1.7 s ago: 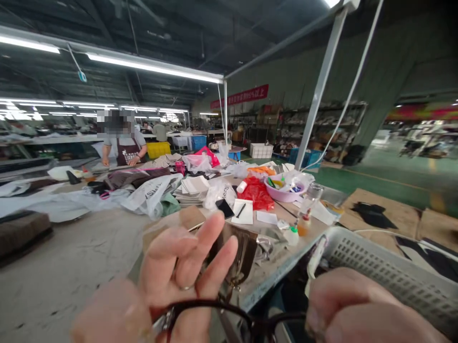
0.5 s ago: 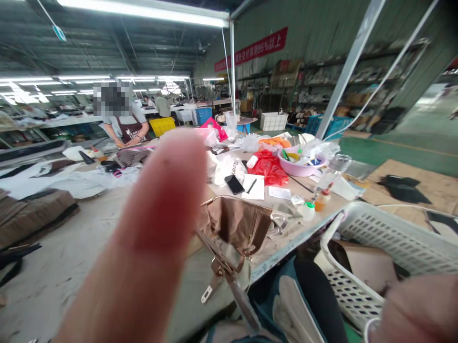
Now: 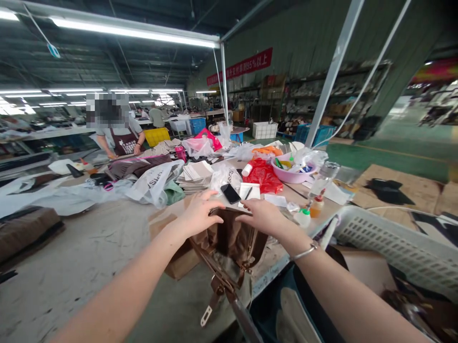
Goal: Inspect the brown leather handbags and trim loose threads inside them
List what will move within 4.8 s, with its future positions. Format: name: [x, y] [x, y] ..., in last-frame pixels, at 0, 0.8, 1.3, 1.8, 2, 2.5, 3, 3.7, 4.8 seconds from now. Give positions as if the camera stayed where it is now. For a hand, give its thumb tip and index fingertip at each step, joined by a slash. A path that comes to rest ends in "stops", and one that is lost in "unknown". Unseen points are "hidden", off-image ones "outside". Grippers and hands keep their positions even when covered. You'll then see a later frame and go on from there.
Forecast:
left hand: [222, 219]/[224, 210] [235, 216]/[231, 217] [233, 215]/[230, 217] [206, 225]/[215, 209] [205, 215]/[214, 203] [225, 213]/[220, 214] [224, 211]/[220, 214] [225, 211]/[222, 213] [222, 217]/[221, 211]
right hand: [238, 218]/[240, 206] [247, 229]/[256, 232] [239, 219]/[242, 224] [242, 215]/[248, 220] [244, 219]/[251, 225] [245, 220]/[254, 226] [239, 223]/[240, 214] [236, 212]/[242, 218] [238, 213]/[242, 219]

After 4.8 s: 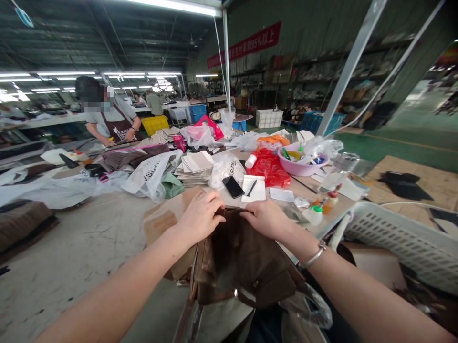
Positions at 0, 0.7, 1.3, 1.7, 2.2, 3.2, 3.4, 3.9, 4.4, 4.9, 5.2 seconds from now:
left hand: [224, 218]/[223, 211] [223, 213]/[224, 218] [221, 210]/[223, 213] [221, 210]/[223, 213] [221, 211]/[225, 208] [222, 212]/[224, 213] [229, 218]/[228, 203] [234, 256]/[225, 260] [229, 256]/[220, 242] [228, 224]/[219, 221] [224, 222]/[225, 223]
right hand: [242, 213]/[247, 220] [233, 224]/[231, 211] [233, 214]/[237, 217] [232, 215]/[237, 218] [229, 213]/[229, 215] [234, 211]/[232, 214] [234, 211]/[231, 212] [233, 211]/[235, 214] [232, 213]/[234, 217] [229, 213]/[230, 218] [229, 213]/[229, 215]

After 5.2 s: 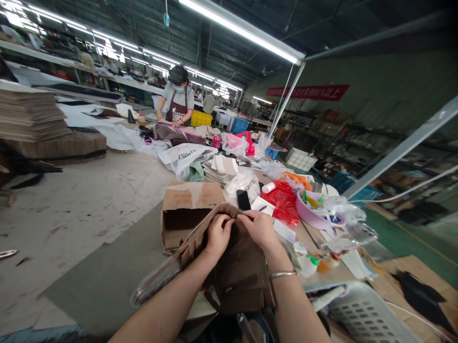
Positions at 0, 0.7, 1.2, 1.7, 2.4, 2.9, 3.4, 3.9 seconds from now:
left hand: [232, 221]/[231, 223] [231, 220]/[231, 224] [232, 220]/[232, 224] [232, 221]/[233, 225] [236, 223]/[236, 227] [235, 222]/[235, 226] [241, 233]/[234, 221] [235, 217]/[243, 209]
right hand: [241, 215]/[238, 218] [239, 219]/[240, 210] [241, 216]/[241, 212] [241, 213]/[239, 216] [246, 213]/[248, 211] [250, 206]/[247, 199] [244, 216]/[244, 224] [244, 215]/[242, 220]

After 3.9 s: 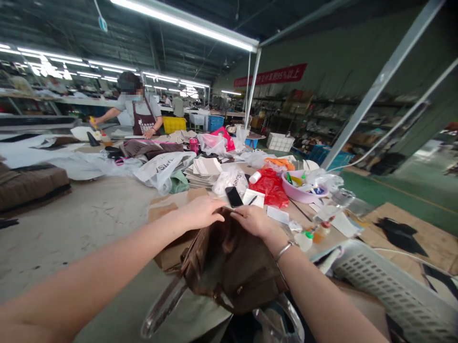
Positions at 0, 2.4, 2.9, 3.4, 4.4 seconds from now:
brown leather handbag: [230, 260] [209, 227] [245, 245] [233, 276] [217, 261]
right hand: [233, 213]/[232, 219] [269, 292]/[249, 272] [289, 295]/[277, 270] [253, 309]/[247, 286] [260, 265]/[249, 249]

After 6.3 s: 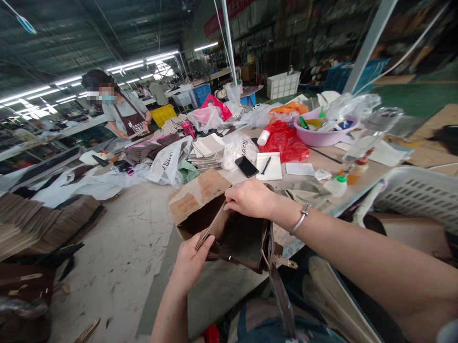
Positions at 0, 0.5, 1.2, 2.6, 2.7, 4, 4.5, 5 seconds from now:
brown leather handbag: [238, 235] [234, 235] [238, 232] [235, 230] [236, 229] [237, 223] stops
left hand: [211, 237]/[214, 230] [207, 234]/[202, 215] [217, 221]/[214, 214] [215, 207]/[207, 217] [215, 207]/[208, 217] [225, 202]/[221, 199] [234, 191]/[226, 197] [240, 191]/[235, 194]
right hand: [227, 206]/[234, 204] [225, 205]/[223, 201] [226, 200]/[229, 200] [224, 200]/[227, 197] [224, 200]/[227, 197] [244, 183]/[243, 184] stops

